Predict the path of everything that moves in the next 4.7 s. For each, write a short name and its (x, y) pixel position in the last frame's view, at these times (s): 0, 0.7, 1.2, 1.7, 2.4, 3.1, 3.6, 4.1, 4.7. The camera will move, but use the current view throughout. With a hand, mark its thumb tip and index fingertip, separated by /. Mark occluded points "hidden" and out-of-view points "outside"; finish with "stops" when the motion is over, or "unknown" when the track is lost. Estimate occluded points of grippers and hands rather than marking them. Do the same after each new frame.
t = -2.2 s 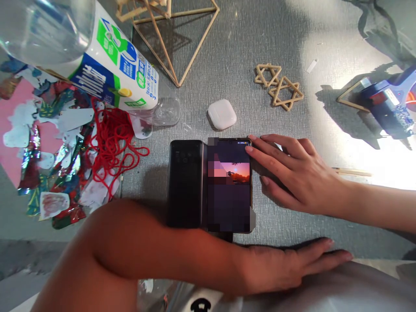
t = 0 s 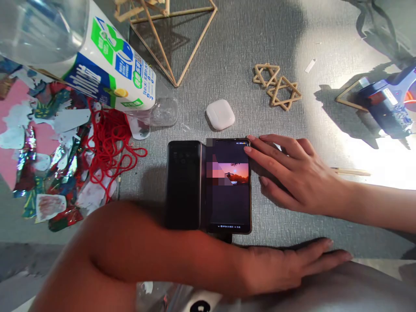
left hand: (254, 220)/(257, 202) (302, 287)/outside (274, 247)/(266, 214) (287, 255)/(298, 228) (281, 242)/(297, 244) (289, 250)/(293, 239) (302, 308)/(337, 269) (298, 257)/(315, 260) (293, 274)/(310, 261)

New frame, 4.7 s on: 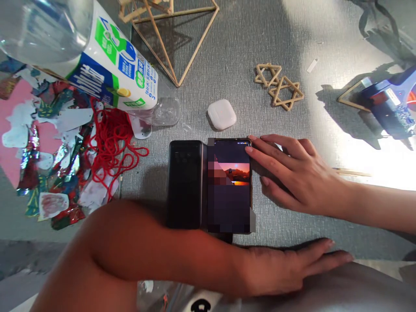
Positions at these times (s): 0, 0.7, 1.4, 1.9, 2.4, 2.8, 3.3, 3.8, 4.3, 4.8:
left hand: (294, 274)/(310, 261) (261, 218)/(264, 209) (286, 276)/(309, 261) (300, 281)/(316, 270) (282, 265)/(291, 244) (252, 225)/(256, 211) (293, 310)/(329, 266) (287, 279)/(310, 265) (275, 256)/(284, 238) (295, 277)/(321, 243)

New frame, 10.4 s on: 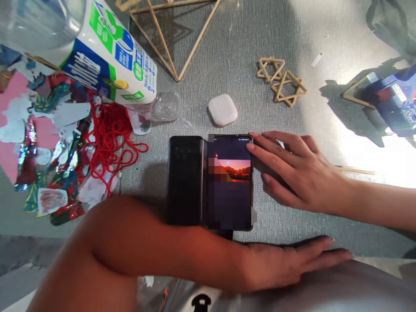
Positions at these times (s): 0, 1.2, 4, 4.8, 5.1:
left hand: (298, 294)/(323, 252) (273, 239)/(271, 220) (302, 274)/(328, 263) (308, 308)/(352, 269) (303, 275)/(305, 247)

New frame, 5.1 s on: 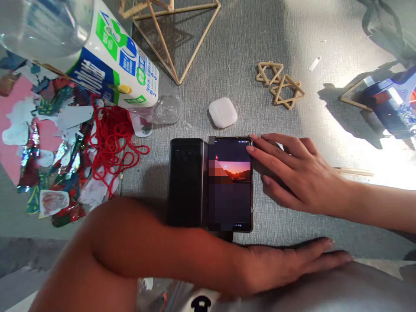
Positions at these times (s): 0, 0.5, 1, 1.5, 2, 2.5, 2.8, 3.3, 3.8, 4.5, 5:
left hand: (302, 276)/(304, 248) (291, 260)/(313, 236) (301, 278)/(342, 259) (295, 284)/(312, 246) (297, 271)/(319, 236) (287, 269)/(324, 266) (259, 220)/(255, 202) (293, 253)/(308, 221) (282, 247)/(294, 221) (291, 275)/(320, 262) (286, 258)/(307, 242)

